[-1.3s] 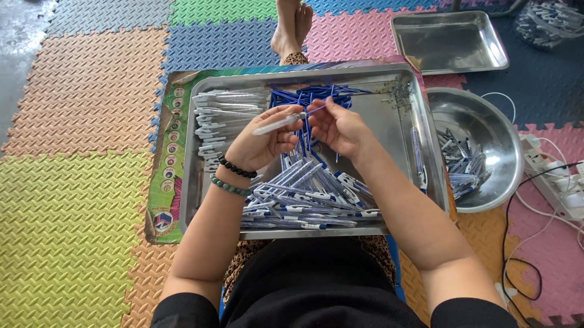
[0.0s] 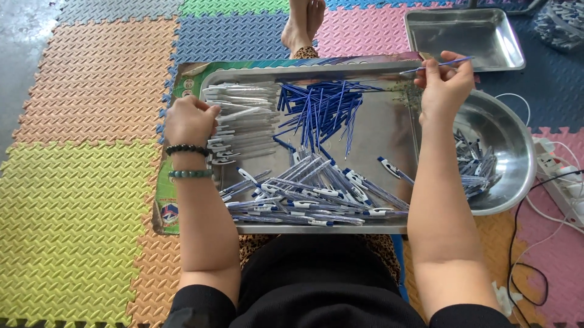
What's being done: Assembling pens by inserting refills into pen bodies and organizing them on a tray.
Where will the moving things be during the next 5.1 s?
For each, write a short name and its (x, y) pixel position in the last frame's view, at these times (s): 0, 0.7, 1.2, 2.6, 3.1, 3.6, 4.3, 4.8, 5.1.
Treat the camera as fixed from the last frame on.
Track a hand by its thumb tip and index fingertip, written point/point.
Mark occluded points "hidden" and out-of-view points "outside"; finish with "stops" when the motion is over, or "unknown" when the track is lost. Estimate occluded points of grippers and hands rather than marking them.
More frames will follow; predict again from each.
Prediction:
blue pen refill: (440, 65) (451, 58) (451, 45) (342, 126) (341, 131) (333, 145) (341, 146) (344, 132) hidden
translucent pen barrel with white clip: (397, 172) (397, 172) (401, 179) (309, 142) (309, 142) (309, 143) (318, 164) (314, 174) (308, 163)
left hand: (213, 108)/(210, 117) (320, 159)/(321, 154) (377, 168)/(383, 168) (314, 150)/(306, 114) (316, 147)/(303, 114) (314, 146)/(300, 115) (321, 165)/(323, 137) (319, 170)/(323, 132) (308, 145)/(314, 134)
right hand: (430, 60)/(443, 54) (447, 53)/(441, 58) (436, 50)/(427, 57) (313, 137)/(321, 131) (312, 138)/(320, 134) (308, 140)/(310, 135) (325, 116)/(328, 126) (347, 99)/(347, 103) (323, 120)/(311, 139)

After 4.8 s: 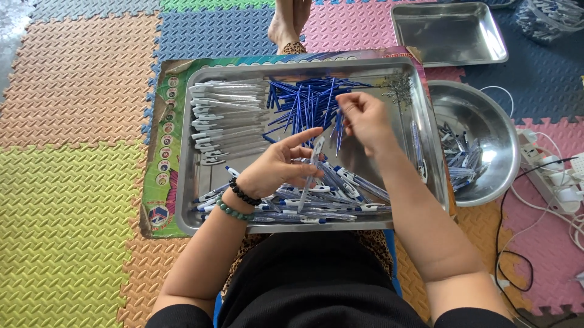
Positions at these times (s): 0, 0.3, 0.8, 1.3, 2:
translucent pen barrel with white clip: (310, 173) (304, 161) (297, 168) (263, 120) hidden
blue pen refill: hidden hidden (320, 132) (362, 97) (432, 77)
left hand: (315, 169)/(319, 130) (303, 144)/(309, 132) (302, 146)/(311, 143) (245, 113)/(249, 106) (279, 161)/(275, 157)
right hand: (342, 96)/(342, 100) (318, 118)/(307, 137) (335, 111)/(327, 117) (372, 90)/(366, 90) (434, 73)/(425, 73)

